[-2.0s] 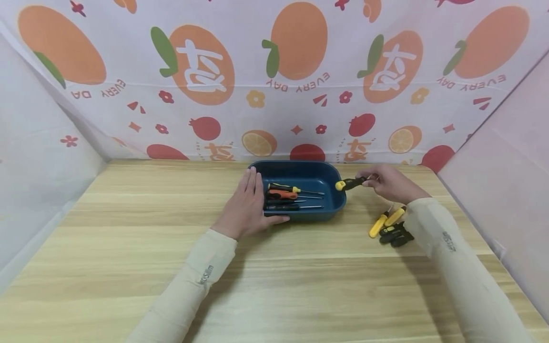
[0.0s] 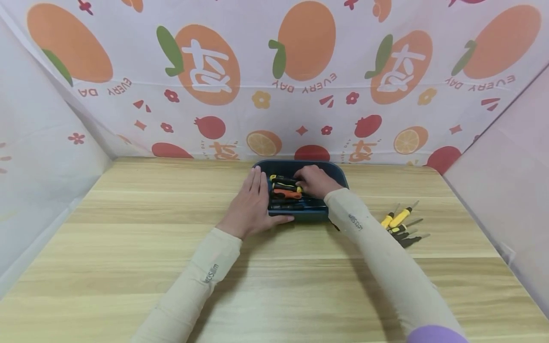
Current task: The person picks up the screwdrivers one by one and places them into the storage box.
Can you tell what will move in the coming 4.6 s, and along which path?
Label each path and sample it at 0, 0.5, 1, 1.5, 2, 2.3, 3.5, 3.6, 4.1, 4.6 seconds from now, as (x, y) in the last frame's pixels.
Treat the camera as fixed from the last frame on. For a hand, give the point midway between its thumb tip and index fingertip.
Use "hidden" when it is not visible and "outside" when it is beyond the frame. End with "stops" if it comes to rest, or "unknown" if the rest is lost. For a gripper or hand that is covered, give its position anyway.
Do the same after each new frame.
yellow-handled screwdriver: (389, 219) (389, 219) (389, 219) (389, 219) (389, 219) (388, 225) (376, 200) (377, 195) (353, 172) (309, 180)
right hand: (280, 182) (280, 183) (293, 177) (345, 174) (375, 212) (374, 219) (366, 203) (366, 199) (341, 177) (299, 185)

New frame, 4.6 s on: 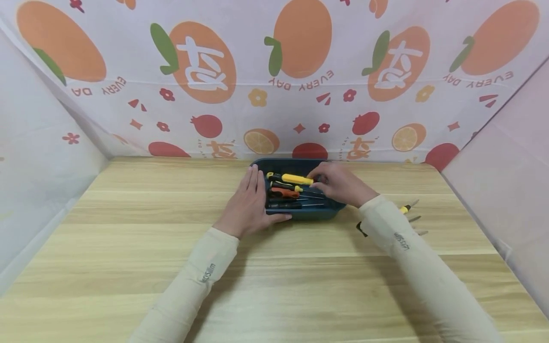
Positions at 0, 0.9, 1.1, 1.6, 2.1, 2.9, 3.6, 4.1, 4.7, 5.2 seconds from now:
yellow-handled screwdriver: (304, 180) (294, 197) stops
yellow-handled screwdriver: (404, 210) (404, 210) (404, 210) (404, 210) (404, 210) (404, 210) (400, 218) (384, 199) (330, 172) (297, 187)
right hand: (295, 185) (283, 199) (283, 199) (283, 199) (298, 186) (375, 199) (389, 213) (371, 199) (320, 176) (287, 189)

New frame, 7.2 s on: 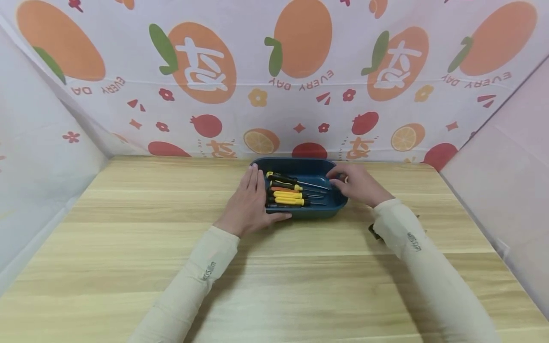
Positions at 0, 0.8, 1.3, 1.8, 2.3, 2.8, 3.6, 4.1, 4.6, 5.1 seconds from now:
short black and yellow screwdriver: (398, 226) (398, 226) (396, 226) (393, 219) (370, 193) (321, 171) (293, 189) stops
right hand: (315, 180) (377, 212) (386, 226) (384, 224) (361, 196) (312, 178) (285, 190) (284, 191) (284, 190) (292, 186)

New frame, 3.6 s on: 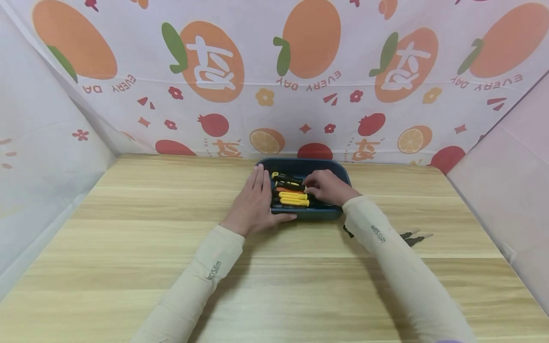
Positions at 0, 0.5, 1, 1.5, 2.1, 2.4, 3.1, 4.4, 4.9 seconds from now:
small black screwdriver: (407, 235) (407, 235) (407, 235) (407, 235) (407, 235) (407, 235) (398, 231) (367, 190) (320, 173)
right hand: (290, 189) (289, 190) (289, 189) (297, 185) (363, 192) (386, 218) (387, 230) (360, 194) (312, 177)

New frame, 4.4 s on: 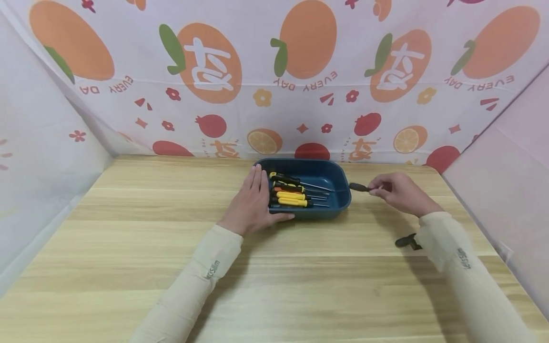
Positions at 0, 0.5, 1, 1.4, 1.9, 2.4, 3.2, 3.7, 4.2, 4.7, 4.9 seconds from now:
small black screwdriver: (364, 189) (318, 172) (301, 177) (297, 179) (298, 181) (300, 183) hidden hidden hidden hidden hidden
small black screwdriver: (407, 240) (407, 240) (407, 240) (407, 240) (407, 240) (407, 240) (407, 240) (407, 240) (407, 234) (365, 191) (346, 182)
right hand: (357, 193) (310, 177) (292, 181) (288, 184) (288, 184) (295, 179) (370, 197) (397, 236) (397, 238) (356, 196) (336, 186)

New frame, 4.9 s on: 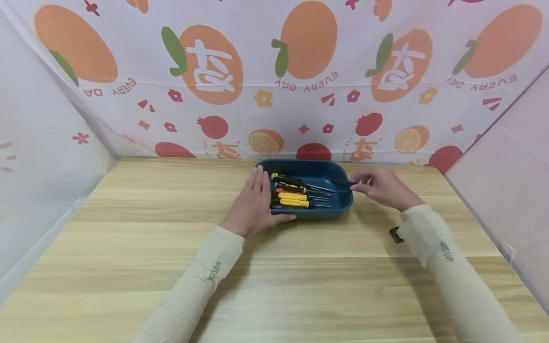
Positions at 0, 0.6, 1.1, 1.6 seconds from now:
small black screwdriver: (347, 183) (309, 184) (301, 190) (302, 192)
right hand: (337, 186) (299, 187) (290, 193) (290, 194)

